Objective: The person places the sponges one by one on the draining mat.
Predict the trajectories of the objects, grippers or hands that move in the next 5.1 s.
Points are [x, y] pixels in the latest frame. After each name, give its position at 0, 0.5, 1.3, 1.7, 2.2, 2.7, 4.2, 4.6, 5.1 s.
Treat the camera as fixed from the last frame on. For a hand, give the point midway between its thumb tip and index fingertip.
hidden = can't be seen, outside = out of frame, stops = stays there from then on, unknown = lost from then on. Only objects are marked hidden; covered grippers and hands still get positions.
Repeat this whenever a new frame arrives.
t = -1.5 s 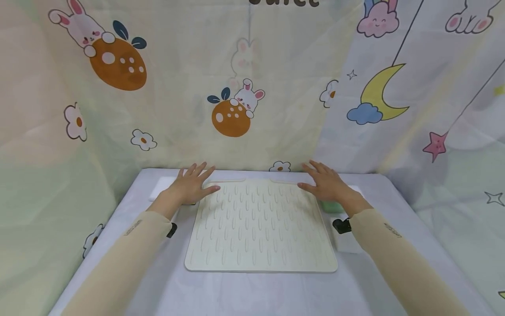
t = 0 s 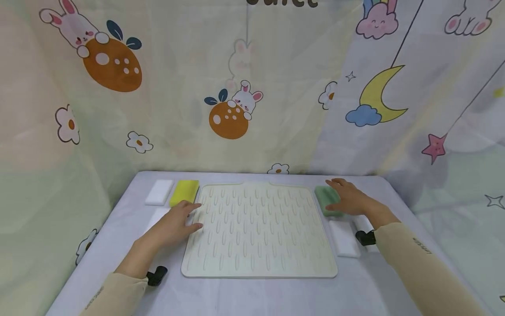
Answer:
green sponge: [327, 200] [327, 200] [321, 197] [322, 197] [322, 197] [322, 199] [301, 196] [295, 197] [295, 198]
right hand: [328, 195] [328, 195] [325, 198] [325, 200] [325, 200] [325, 201] [301, 197] [294, 198] [293, 199]

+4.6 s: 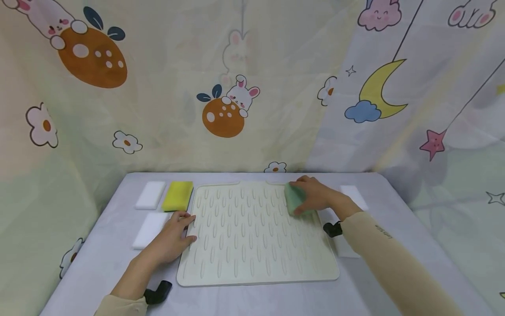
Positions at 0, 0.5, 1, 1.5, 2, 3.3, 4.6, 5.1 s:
right hand: [293, 198] [292, 199] [291, 200] [290, 201] [292, 200] [324, 214] [339, 239] [337, 240]

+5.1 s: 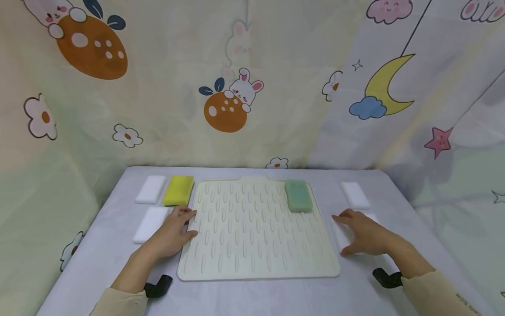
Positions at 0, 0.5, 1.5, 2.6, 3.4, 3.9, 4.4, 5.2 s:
white sponge: [346, 235] [345, 235] [322, 232] [310, 235] stops
right hand: [339, 237] [340, 237] [318, 233] [305, 237] [304, 237] [305, 237] [319, 229] [353, 227]

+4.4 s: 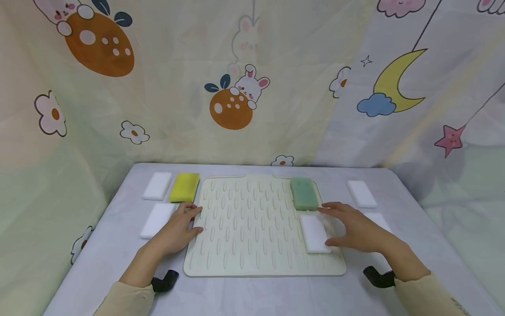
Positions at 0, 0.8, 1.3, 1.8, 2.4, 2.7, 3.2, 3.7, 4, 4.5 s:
white sponge: [379, 223] [379, 223] [379, 223] [379, 223] [377, 229] [377, 228] [376, 230] [374, 230] [365, 226] [345, 224]
right hand: [324, 228] [359, 226] [372, 230] [373, 231] [374, 232] [372, 232] [371, 232] [370, 230] [360, 227] [337, 223]

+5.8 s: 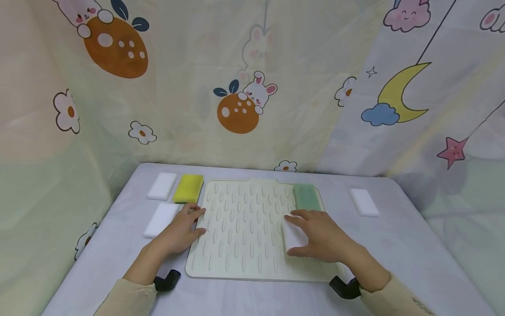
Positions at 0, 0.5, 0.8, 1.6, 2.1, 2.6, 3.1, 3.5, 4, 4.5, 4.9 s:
white sponge: [295, 235] [286, 238] stops
right hand: [289, 237] [279, 239] [278, 240] [276, 241] [276, 241] [281, 235] [312, 215] [334, 208] [351, 205] [361, 203] [363, 202]

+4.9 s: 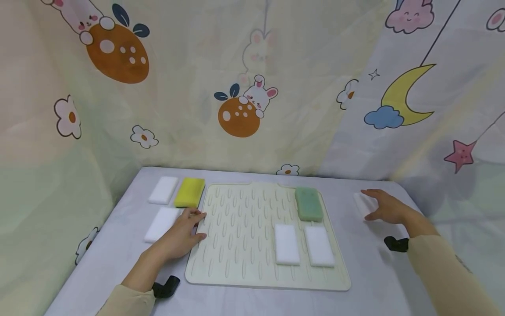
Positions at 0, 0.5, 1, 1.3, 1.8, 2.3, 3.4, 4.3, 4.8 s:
white sponge: [365, 205] [365, 205] [367, 206] [366, 206] [364, 205] [364, 205] [351, 204] [325, 203] [313, 202]
right hand: [367, 206] [365, 208] [364, 209] [364, 209] [362, 208] [362, 209] [346, 202] [320, 200] [308, 198]

